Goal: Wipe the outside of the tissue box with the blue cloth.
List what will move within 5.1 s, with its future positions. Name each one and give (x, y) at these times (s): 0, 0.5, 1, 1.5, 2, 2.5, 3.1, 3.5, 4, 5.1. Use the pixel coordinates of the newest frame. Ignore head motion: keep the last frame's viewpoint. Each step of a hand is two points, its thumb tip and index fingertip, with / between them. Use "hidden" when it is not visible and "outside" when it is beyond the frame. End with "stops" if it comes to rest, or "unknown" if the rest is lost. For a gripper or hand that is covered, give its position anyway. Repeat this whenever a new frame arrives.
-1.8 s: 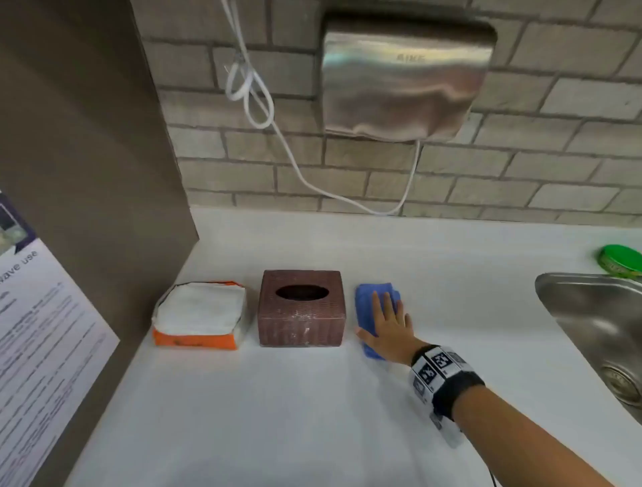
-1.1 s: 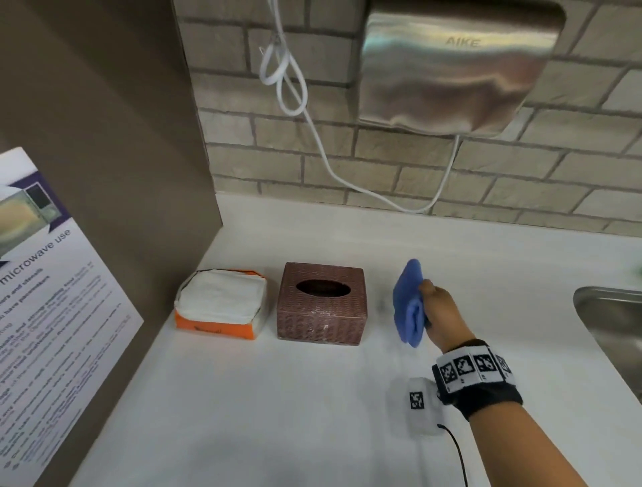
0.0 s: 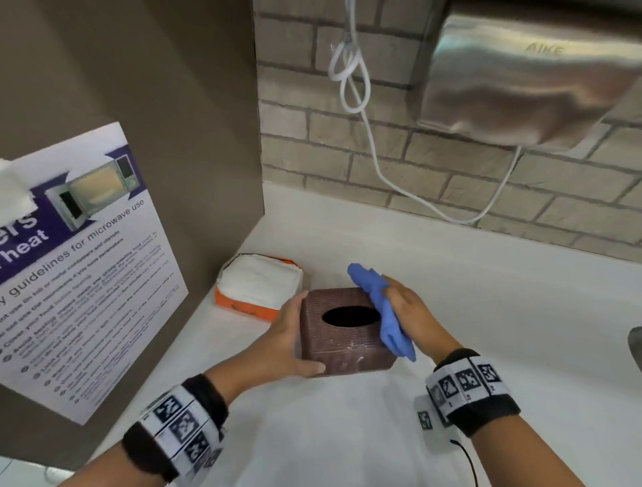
blue cloth: (384, 311) (363, 314) (349, 307) (332, 315) (401, 331) (365, 328) (369, 306) (347, 303) (315, 306) (372, 299)
brown tissue box: (346, 330) (338, 331) (340, 330) (348, 329) (349, 328) (348, 324) (346, 329) (350, 328) (365, 324) (345, 325)
left hand: (329, 369)/(309, 291) (330, 362)/(302, 286) (337, 363)/(307, 290) (337, 366)/(313, 297) (337, 363)/(310, 290) (336, 359)/(308, 287) (336, 364)/(317, 287) (335, 362)/(311, 283) (325, 358)/(315, 309) (337, 360)/(313, 287)
right hand: (362, 305)/(357, 290) (354, 303)/(354, 280) (332, 294)/(322, 278) (316, 302)/(303, 284) (397, 344)/(387, 322) (362, 323)/(346, 309) (368, 297)/(369, 273) (320, 311)/(336, 271) (304, 326)/(298, 299) (346, 302)/(348, 291)

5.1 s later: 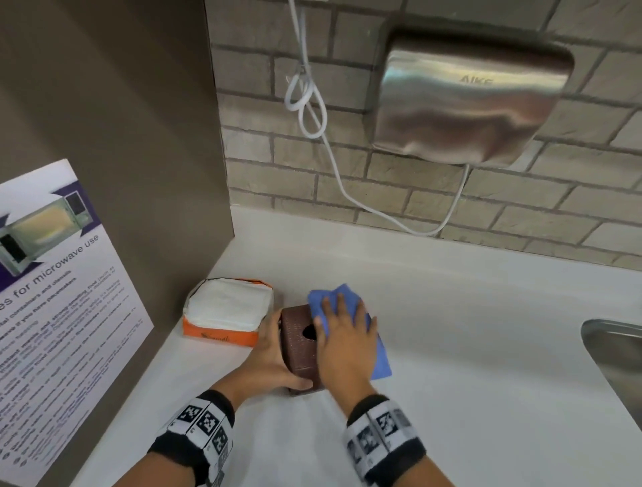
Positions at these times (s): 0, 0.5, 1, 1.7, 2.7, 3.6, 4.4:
blue cloth: (344, 316) (333, 313) (326, 324) (349, 292) (403, 347) (352, 304) (316, 315)
brown tissue box: (316, 347) (330, 343) (329, 344) (326, 345) (338, 338) (335, 343) (348, 339)
left hand: (313, 383)/(286, 309) (315, 386)/(291, 308) (317, 381)/(291, 305) (314, 384)/(289, 304) (320, 369)/(302, 300) (326, 369)/(308, 310) (317, 357)/(305, 314)
right hand: (318, 322)/(321, 310) (299, 302)/(304, 288) (320, 346)/(324, 334) (354, 315)/(352, 290) (394, 302)/(391, 326) (357, 295)/(358, 284) (290, 325)/(296, 309)

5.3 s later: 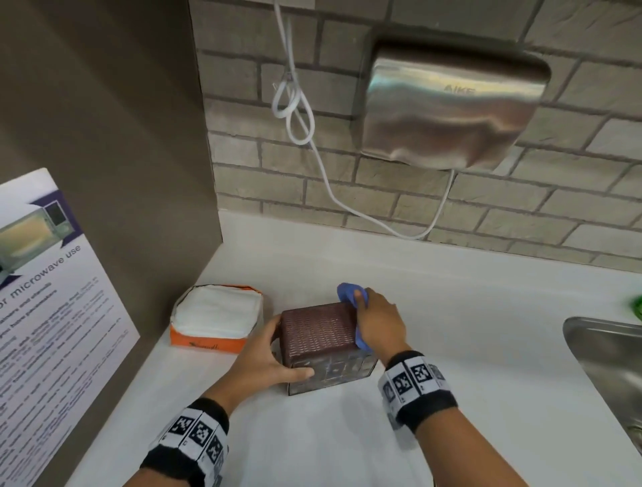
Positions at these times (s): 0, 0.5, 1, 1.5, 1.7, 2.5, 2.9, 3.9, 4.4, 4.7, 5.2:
blue cloth: (354, 306) (311, 303) (433, 364) (382, 406) (395, 392) (342, 302) (330, 306) (294, 303) (388, 311) (411, 365) (382, 405)
brown tissue box: (326, 347) (322, 347) (316, 339) (336, 337) (338, 351) (330, 347) (328, 349) (346, 340) (339, 341) (318, 328) (328, 329)
left hand: (315, 374)/(297, 316) (311, 376)/(301, 323) (293, 366)/(278, 321) (300, 380)/(299, 329) (310, 365)/(292, 290) (327, 364)/(306, 301) (333, 362)/(316, 307) (314, 344)/(309, 328) (332, 363)/(315, 306) (302, 338)/(293, 303) (298, 349)/(297, 313)
right hand: (360, 308)/(360, 299) (321, 309)/(319, 299) (452, 332)/(420, 339) (359, 373)/(352, 350) (362, 378)/(357, 325) (330, 292)/(331, 285) (335, 293)/(331, 300) (295, 316)/(288, 301) (394, 294)/(383, 301) (424, 337)/(401, 341) (368, 374)/(362, 334)

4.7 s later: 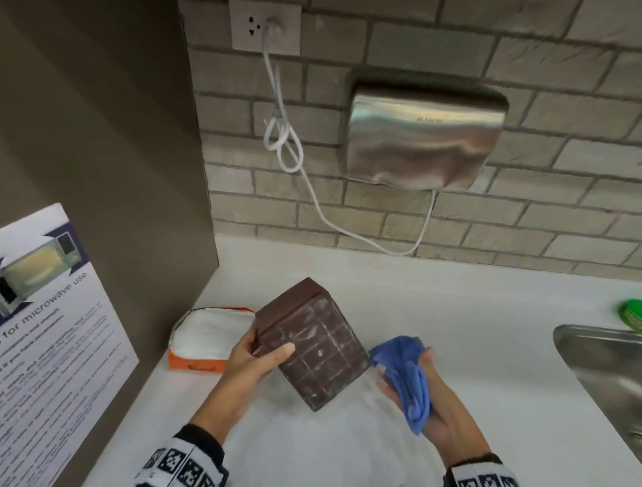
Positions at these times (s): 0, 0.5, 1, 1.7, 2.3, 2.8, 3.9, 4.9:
blue cloth: (405, 378) (378, 416) (403, 397) (339, 328) (338, 322) (286, 336) (401, 358) (384, 374)
brown tissue box: (313, 343) (323, 344) (334, 370) (322, 371) (324, 370) (338, 368) (325, 366) (325, 370)
left hand: (297, 353)/(288, 321) (294, 363)/(292, 330) (300, 379)/(298, 318) (309, 397)/(292, 334) (312, 398)/(295, 334) (308, 395)/(299, 350) (306, 394)/(284, 337) (321, 383)/(302, 315)
right hand: (416, 349)/(395, 355) (362, 385)/(356, 348) (377, 400)/(371, 339) (342, 341)/(334, 314) (340, 327)/(336, 317) (284, 363)/(280, 346) (412, 336)/(405, 333) (356, 378)/(371, 329)

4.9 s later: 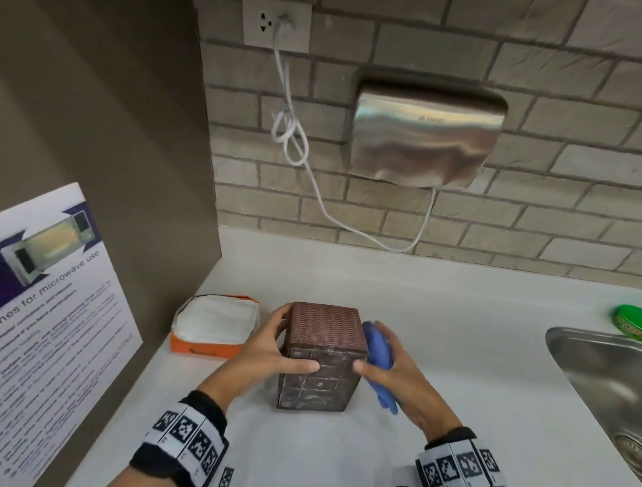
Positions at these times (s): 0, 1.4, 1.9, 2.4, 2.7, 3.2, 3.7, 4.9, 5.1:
blue cloth: (379, 362) (333, 296) (311, 303) (358, 304) (361, 339) (354, 302) (350, 305) (373, 355) (376, 349)
brown tissue box: (322, 355) (324, 351) (325, 354) (327, 348) (296, 331) (325, 360) (317, 357) (326, 371) (326, 369)
left hand: (319, 367)/(302, 304) (330, 367)/(298, 310) (332, 369)/(303, 320) (314, 343)/(301, 307) (262, 313)/(276, 305) (293, 322)/(300, 319) (285, 316)/(297, 315) (312, 404)/(282, 315) (313, 404)/(283, 321)
right hand: (351, 363)/(368, 319) (334, 293)/(335, 286) (314, 311)/(310, 295) (348, 297)/(342, 305) (358, 335)/(344, 308) (358, 302)/(344, 273) (354, 294)/(342, 270) (364, 327)/(350, 328) (367, 325)/(364, 329)

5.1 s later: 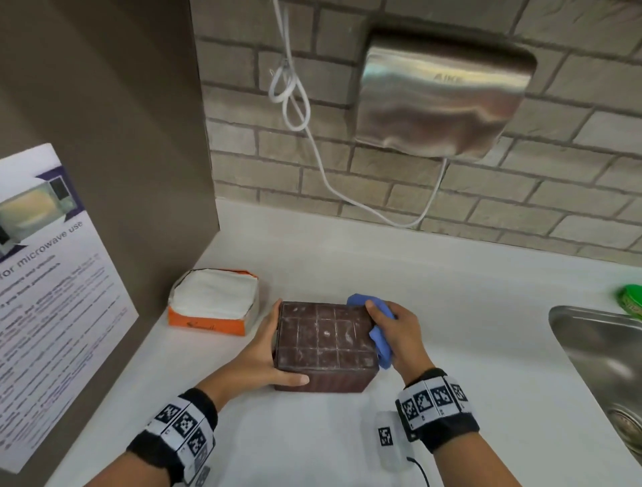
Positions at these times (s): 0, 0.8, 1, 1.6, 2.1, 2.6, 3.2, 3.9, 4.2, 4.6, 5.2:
blue cloth: (377, 326) (325, 341) (310, 325) (296, 312) (331, 346) (293, 323) (358, 317) (315, 310) (335, 299) (332, 305) (400, 334)
brown tissue box: (326, 345) (320, 343) (321, 343) (323, 341) (323, 337) (326, 333) (319, 335) (324, 335) (324, 335) (321, 333) (327, 320)
left hand: (312, 380)/(282, 297) (303, 378)/(290, 301) (299, 379)/(291, 304) (299, 376)/(289, 296) (300, 374)/(293, 300) (294, 369)/(292, 302) (305, 371)/(283, 294) (301, 373)/(288, 299) (306, 369)/(293, 298) (303, 368)/(293, 298) (301, 356)/(292, 283)
right hand: (369, 302)/(365, 306) (307, 367)/(305, 337) (301, 329)/(298, 307) (284, 320)/(280, 295) (330, 396)/(318, 356) (286, 347)/(278, 321) (352, 330)/(346, 305) (305, 299)/(304, 284) (311, 303)/(314, 298) (323, 314)/(320, 296) (388, 328)/(393, 314)

